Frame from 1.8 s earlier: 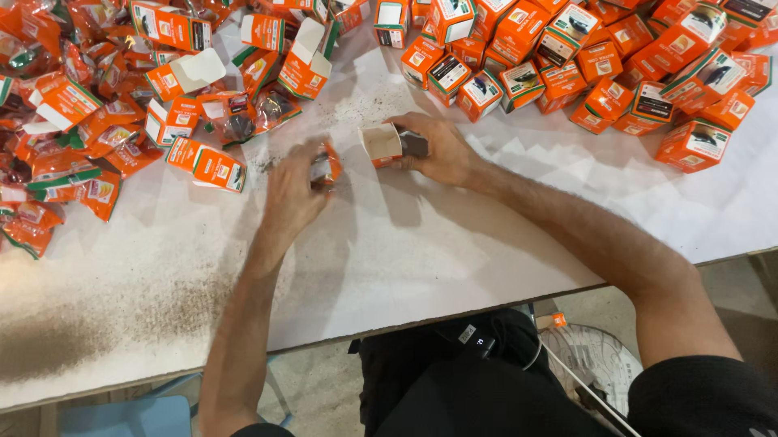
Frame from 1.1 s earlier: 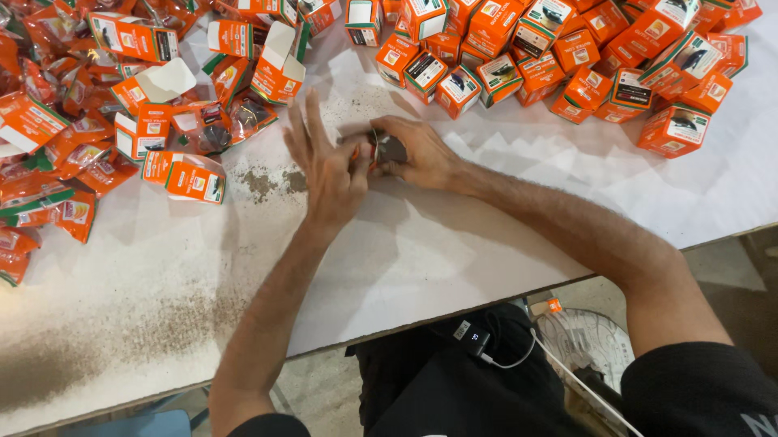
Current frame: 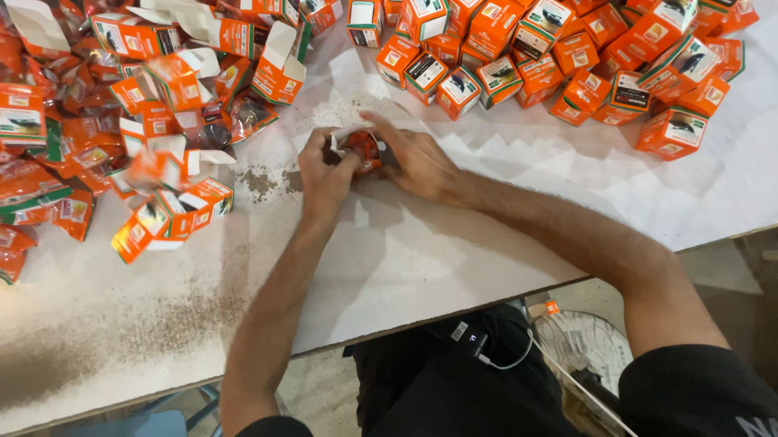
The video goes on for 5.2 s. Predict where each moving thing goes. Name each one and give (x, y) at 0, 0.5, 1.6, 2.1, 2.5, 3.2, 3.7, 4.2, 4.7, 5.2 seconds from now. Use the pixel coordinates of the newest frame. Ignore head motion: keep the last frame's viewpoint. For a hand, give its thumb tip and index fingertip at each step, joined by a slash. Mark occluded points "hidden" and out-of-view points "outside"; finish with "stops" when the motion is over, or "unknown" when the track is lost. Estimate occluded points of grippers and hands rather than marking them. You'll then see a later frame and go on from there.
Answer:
small orange carton: (359, 151) (356, 156) (369, 158) (440, 40) (447, 52) stops
small orange carton: hidden hidden (287, 84) (317, 112) (381, 116) (391, 149) (383, 146) (363, 140) (366, 147) (374, 149)
left hand: (357, 149)/(350, 133) (343, 146)/(347, 141) (364, 176)/(368, 165) (328, 133)/(307, 96) (322, 127)/(322, 76) (359, 164)/(362, 144) (367, 140)/(364, 126) (369, 139)/(368, 116) (359, 139)/(365, 132) (372, 166)/(371, 141)
right hand: (375, 175)/(368, 117) (384, 172)/(361, 142) (387, 166)/(370, 148) (385, 121)/(399, 66) (380, 146)/(384, 96) (382, 169)/(377, 132) (379, 173)/(370, 128) (380, 170)/(378, 115) (379, 174)/(370, 143) (383, 168)/(384, 129)

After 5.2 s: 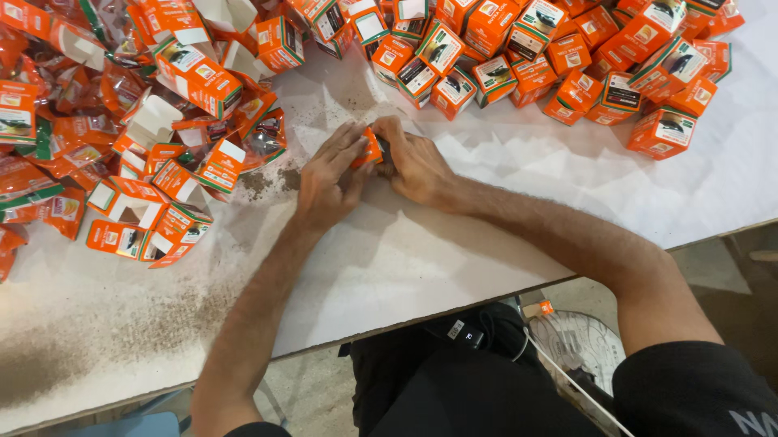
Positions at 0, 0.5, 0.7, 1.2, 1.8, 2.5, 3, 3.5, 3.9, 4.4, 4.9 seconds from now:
small orange carton: (368, 148) (372, 146) (369, 147) (370, 152) (399, 26) stops
small orange carton: (221, 166) (221, 166) (221, 166) (221, 166) (309, 160) (362, 157) (377, 162) (351, 154) (348, 160) (358, 158) (357, 158)
orange plastic packet with part: (265, 137) (265, 137) (265, 137) (265, 137) (265, 137) (316, 159) (359, 157) (350, 152) (347, 158) hidden hidden
left hand: (367, 165)/(365, 141) (366, 166)/(366, 156) (365, 162)/(364, 148) (352, 178)/(368, 161) (303, 171)/(268, 146) (329, 175)/(309, 156) (363, 164)/(359, 151) (347, 146)/(340, 133) (333, 154)/(337, 151) (357, 170)/(357, 147) (353, 169)/(348, 159)
right hand: (378, 168)/(378, 128) (379, 169)/(379, 129) (378, 168)/(376, 127) (381, 171)/(372, 138) (348, 195)/(342, 134) (375, 178)/(363, 136) (381, 180)/(364, 136) (377, 186)/(357, 127) (365, 175)/(350, 138) (376, 173)/(370, 140) (367, 178)/(366, 144)

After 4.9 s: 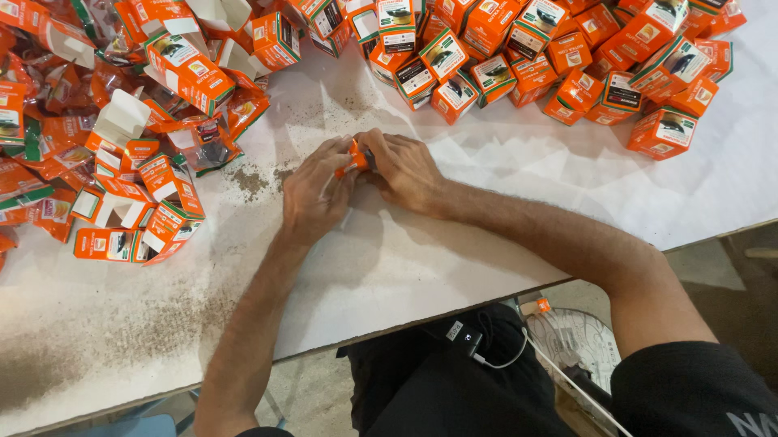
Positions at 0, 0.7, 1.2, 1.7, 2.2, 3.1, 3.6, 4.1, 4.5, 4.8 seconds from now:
small orange carton: (354, 158) (344, 134) (408, 45) (411, 60) stops
small orange carton: (275, 41) (275, 41) (285, 25) (351, 145) (361, 146) (361, 147) (355, 148) (350, 150) (359, 147) (358, 147)
small orange carton: (190, 73) (190, 73) (190, 73) (175, 66) (187, 94) stops
orange plastic packet with part: (244, 110) (244, 110) (244, 110) (252, 101) (305, 138) (359, 150) (356, 145) (350, 148) hidden hidden
left hand: (350, 169)/(345, 158) (336, 161)/(338, 146) (343, 13)/outside (271, 118)/(258, 81) (311, 139)/(300, 126) (349, 141)/(341, 123) (346, 142)/(344, 133) (333, 142)/(348, 135) (354, 157)/(354, 133) (358, 158)/(354, 143)
right hand: (364, 178)/(363, 143) (359, 146)/(345, 106) (402, 76)/(409, 25) (359, 163)/(354, 112) (369, 175)/(360, 129) (375, 172)/(360, 123) (374, 171)/(361, 115) (379, 170)/(356, 134) (374, 165)/(369, 134) (374, 165)/(374, 129)

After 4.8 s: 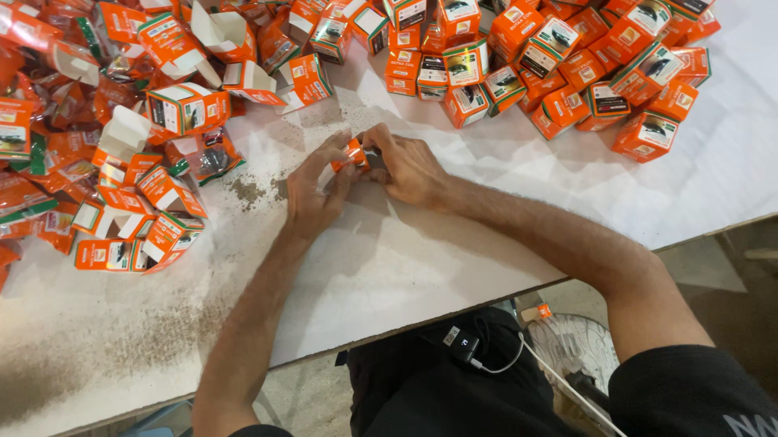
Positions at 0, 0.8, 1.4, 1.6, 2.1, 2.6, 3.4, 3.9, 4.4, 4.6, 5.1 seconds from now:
small orange carton: (353, 157) (408, 83) (459, 16) (459, 16) (459, 16) (459, 16) (459, 16) (459, 16) hidden hidden hidden
small orange carton: (305, 81) (304, 74) (357, 125) (358, 136) (370, 152) (361, 148) (349, 153) (357, 158) (355, 157) (364, 126) (431, 25)
small orange carton: (188, 110) (188, 110) (188, 110) (188, 110) (188, 110) (188, 110) (188, 110) (188, 110) (188, 110) (188, 110) (336, 131)
orange plastic packet with part: hidden hidden (271, 16) (295, 80) (353, 150) (352, 144) (349, 155) hidden hidden hidden hidden
left hand: (353, 168)/(349, 153) (320, 104)/(310, 47) (297, 67)/(291, 24) (296, 91)/(282, 41) (341, 169)/(348, 141) (355, 150)/(358, 140) (338, 157)/(345, 146) (352, 172)/(352, 151) (357, 186)/(355, 170) (303, 162)/(294, 124) (321, 182)/(319, 162)
right hand: (370, 174)/(369, 139) (388, 96)/(400, 38) (374, 156)/(368, 108) (370, 168)/(366, 122) (370, 179)/(367, 148) (367, 179)/(359, 117) (376, 180)/(351, 140) (367, 176)/(367, 141) (374, 177)/(362, 155) (376, 141)/(369, 117) (351, 158)/(335, 140)

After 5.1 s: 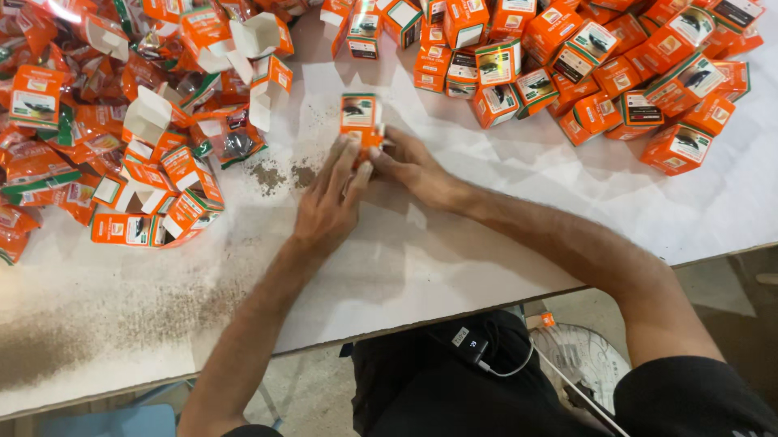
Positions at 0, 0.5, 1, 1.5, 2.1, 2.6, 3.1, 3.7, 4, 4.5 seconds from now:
small orange carton: (361, 123) (356, 134) (370, 144) (373, 151) (369, 149) (359, 146) (368, 156) (371, 161) (374, 154) (471, 21)
small orange carton: (212, 40) (212, 40) (244, 72) (229, 105) stops
orange plastic packet with part: (235, 138) (287, 140) (286, 138) (304, 141) (369, 151) (360, 149) hidden hidden hidden hidden
left hand: (340, 173)/(341, 153) (300, 148)/(271, 118) (271, 102)/(228, 60) (320, 150)/(308, 133) (363, 157)/(348, 131) (350, 160)/(360, 136) (362, 163)/(364, 140) (365, 175)/(367, 167) (356, 169)/(363, 148) (334, 117)/(341, 110)
right hand: (373, 151)/(357, 132) (374, 164)/(376, 113) (382, 166)/(378, 116) (385, 171)/(374, 129) (388, 177)/(373, 130) (383, 176)/(364, 140) (383, 173)/(378, 137) (390, 175)/(371, 149) (394, 166)/(373, 147) (386, 144)/(379, 96)

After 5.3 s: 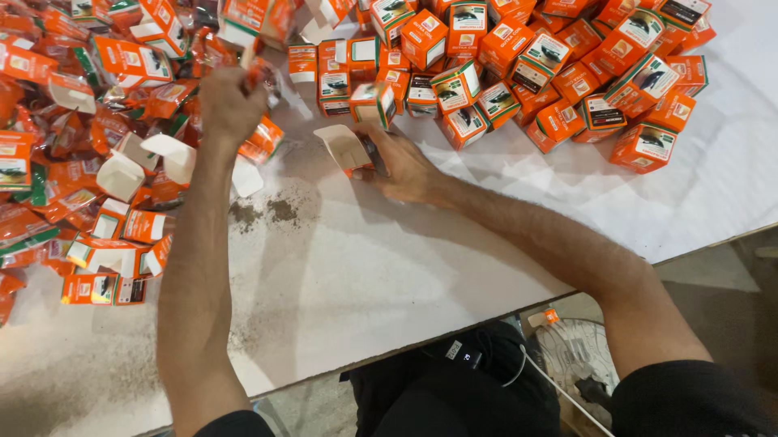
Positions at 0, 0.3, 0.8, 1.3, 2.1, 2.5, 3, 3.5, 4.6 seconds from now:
small orange carton: (350, 153) (352, 166) (353, 171) (349, 169) (343, 168) (352, 172) (347, 169) (367, 125) (372, 130)
small orange carton: (303, 63) (303, 63) (303, 63) (303, 63) (303, 63) (303, 63) (303, 63) (286, 50) (345, 181)
orange plastic packet with part: (259, 80) (233, 118) (347, 177) (348, 168) (347, 170) hidden hidden hidden hidden
orange plastic packet with part: hidden hidden hidden hidden hidden hidden hidden (224, 54) (236, 70)
left hand: (261, 77)/(251, 85) (246, 123)/(227, 101) (343, 189)/(339, 170) (338, 164)/(315, 147) (341, 161)/(341, 151) (353, 184)/(350, 161) (349, 195)/(346, 181) (353, 85)/(315, 67) (240, 77)/(229, 52)
right hand: (356, 176)/(355, 131) (355, 190)/(356, 145) (362, 196)/(353, 145) (363, 194)/(351, 141) (366, 189)/(354, 165) (366, 185)/(365, 144) (357, 194)/(344, 152) (363, 146)/(378, 102) (358, 200)/(347, 156)

